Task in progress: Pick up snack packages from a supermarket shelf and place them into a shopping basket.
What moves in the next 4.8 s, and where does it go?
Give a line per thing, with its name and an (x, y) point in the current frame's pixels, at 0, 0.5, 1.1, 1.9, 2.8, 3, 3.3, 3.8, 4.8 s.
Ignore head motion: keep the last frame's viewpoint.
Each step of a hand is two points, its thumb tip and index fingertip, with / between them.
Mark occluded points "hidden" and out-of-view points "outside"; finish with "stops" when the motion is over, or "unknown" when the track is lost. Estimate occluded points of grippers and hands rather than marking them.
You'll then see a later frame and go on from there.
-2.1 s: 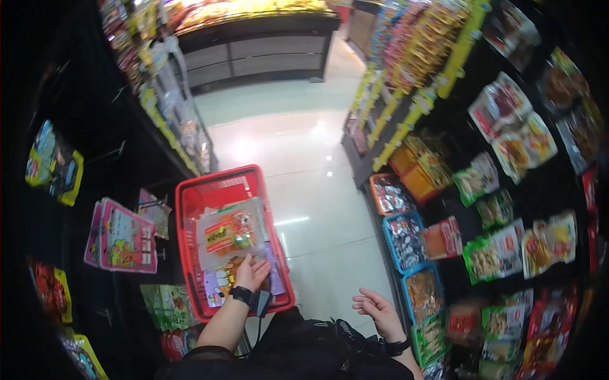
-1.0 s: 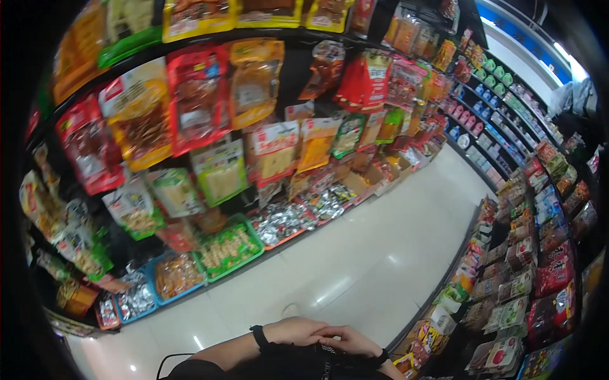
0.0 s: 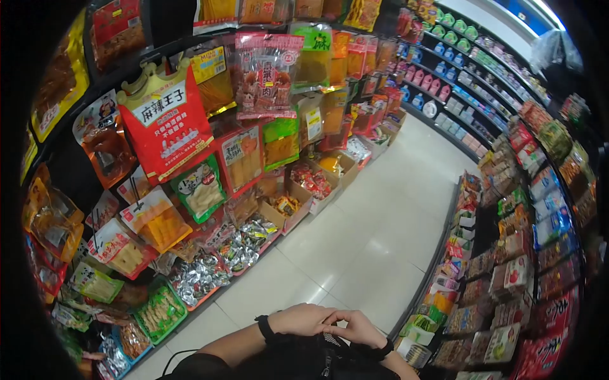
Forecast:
clear Beijing roast duck snack pouch: hidden hidden (368, 80) (360, 80) (389, 82) (395, 82) (408, 84) (426, 99) (450, 188)
left hand: (335, 327)/(329, 319) (379, 210)/(376, 206) (399, 146)/(396, 141) (353, 95)/(339, 94) (373, 96)/(366, 96) (385, 101)/(376, 100) (404, 108)/(394, 107) (423, 127)/(413, 127) (434, 220)/(425, 226)
right hand: (326, 328)/(326, 324) (374, 208)/(373, 208) (415, 154)/(416, 157) (397, 103)/(393, 100) (379, 93)/(377, 93) (385, 92)/(384, 93) (395, 96)/(394, 96) (415, 119)/(407, 122) (411, 198)/(406, 209)

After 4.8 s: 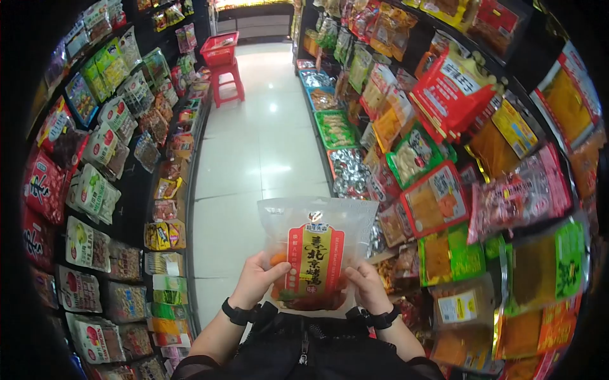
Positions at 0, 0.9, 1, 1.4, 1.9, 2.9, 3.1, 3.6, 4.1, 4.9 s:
clear Beijing roast duck snack pouch: (315, 256) (246, 87) (241, 81) (239, 59) (232, 41) (235, 22) (239, 18) (243, 14) (225, 19) (227, 20)
left hand: (289, 264)/(292, 252) (238, 103)/(238, 102) (234, 95)/(234, 94) (232, 69)/(232, 71) (224, 48)/(224, 49) (229, 24)/(228, 25) (232, 19)/(230, 19) (236, 17)/(235, 17) (220, 21)/(219, 21) (238, 25)/(237, 23)
right hand: (340, 272)/(331, 266) (266, 96)/(264, 101) (262, 89)/(259, 94) (254, 67)/(252, 71) (249, 50)/(247, 55) (248, 26)/(247, 28) (251, 23)/(250, 24) (250, 14)/(251, 15) (233, 18)/(232, 18) (249, 26)/(250, 26)

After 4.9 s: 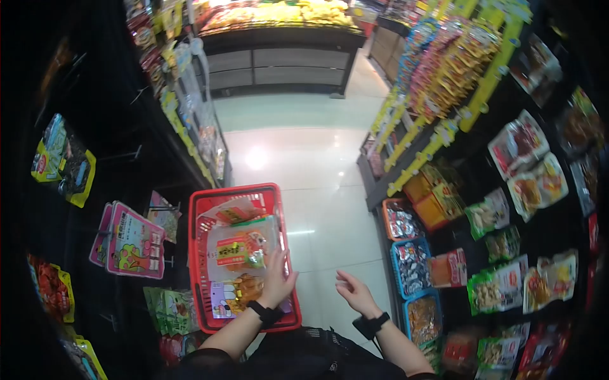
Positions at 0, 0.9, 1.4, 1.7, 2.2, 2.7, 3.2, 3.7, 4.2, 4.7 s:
left hand: (295, 270)/(287, 249) outside unknown
right hand: (339, 288)/(340, 273) outside unknown

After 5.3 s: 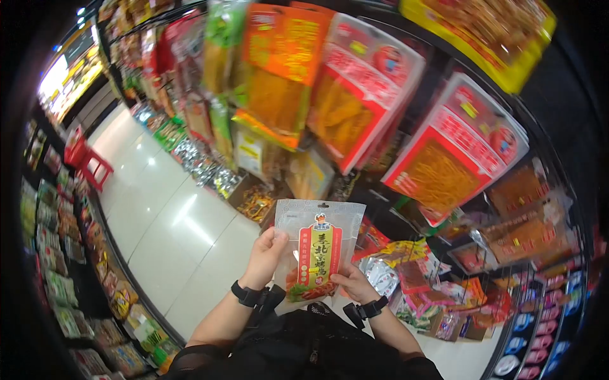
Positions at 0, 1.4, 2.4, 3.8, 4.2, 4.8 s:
clear Beijing roast duck snack pouch: (317, 253) (90, 183) (72, 156) (69, 130) (72, 124) (74, 118)
left hand: (285, 232)/(291, 230) (92, 196)/(90, 196) (73, 163)/(73, 165) (71, 137)/(71, 140) (71, 131)/(71, 132) (73, 126)/(72, 126)
right hand: (331, 274)/(326, 260) (99, 184)/(102, 179) (78, 158)/(82, 157) (75, 128)/(76, 129) (79, 124)/(80, 125) (82, 118)/(83, 118)

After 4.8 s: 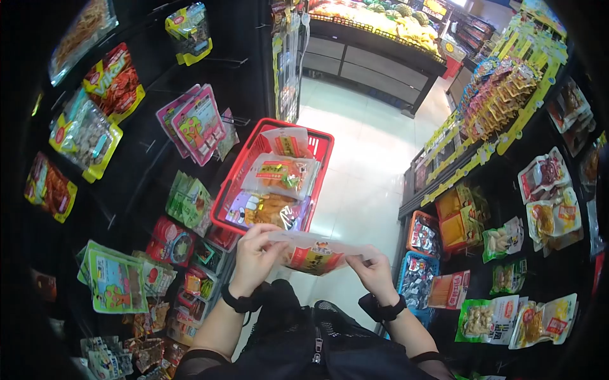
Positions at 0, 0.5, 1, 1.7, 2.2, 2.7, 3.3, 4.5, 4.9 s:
clear Beijing roast duck snack pouch: (317, 254) (282, 114) (288, 114) (311, 122) hidden hidden hidden hidden hidden
left hand: (284, 243)/(283, 236) (264, 128)/(266, 124) (280, 138)/(278, 123) (348, 218)/(365, 193) outside outside unknown
right hand: (347, 256)/(349, 250) (315, 133)/(313, 125) (308, 135)/(308, 129) (364, 275)/(370, 267) outside outside unknown

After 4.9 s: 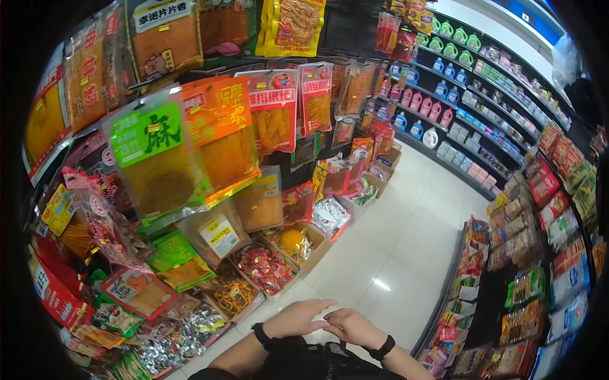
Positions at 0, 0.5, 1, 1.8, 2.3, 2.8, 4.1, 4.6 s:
red and white spicy shreds packet: (317, 98) (317, 98) (317, 98) (355, 111) (360, 220) outside hidden hidden
left hand: (329, 322)/(335, 300) (333, 165)/(323, 139) (327, 129)/(310, 110) (383, 131)/(363, 123) (399, 225)/(384, 227) outside unknown
right hand: (328, 327)/(327, 324) (362, 214)/(357, 207) (344, 123)/(345, 112) (383, 129)/(374, 120) (390, 213)/(370, 209) (404, 376)/outside unknown

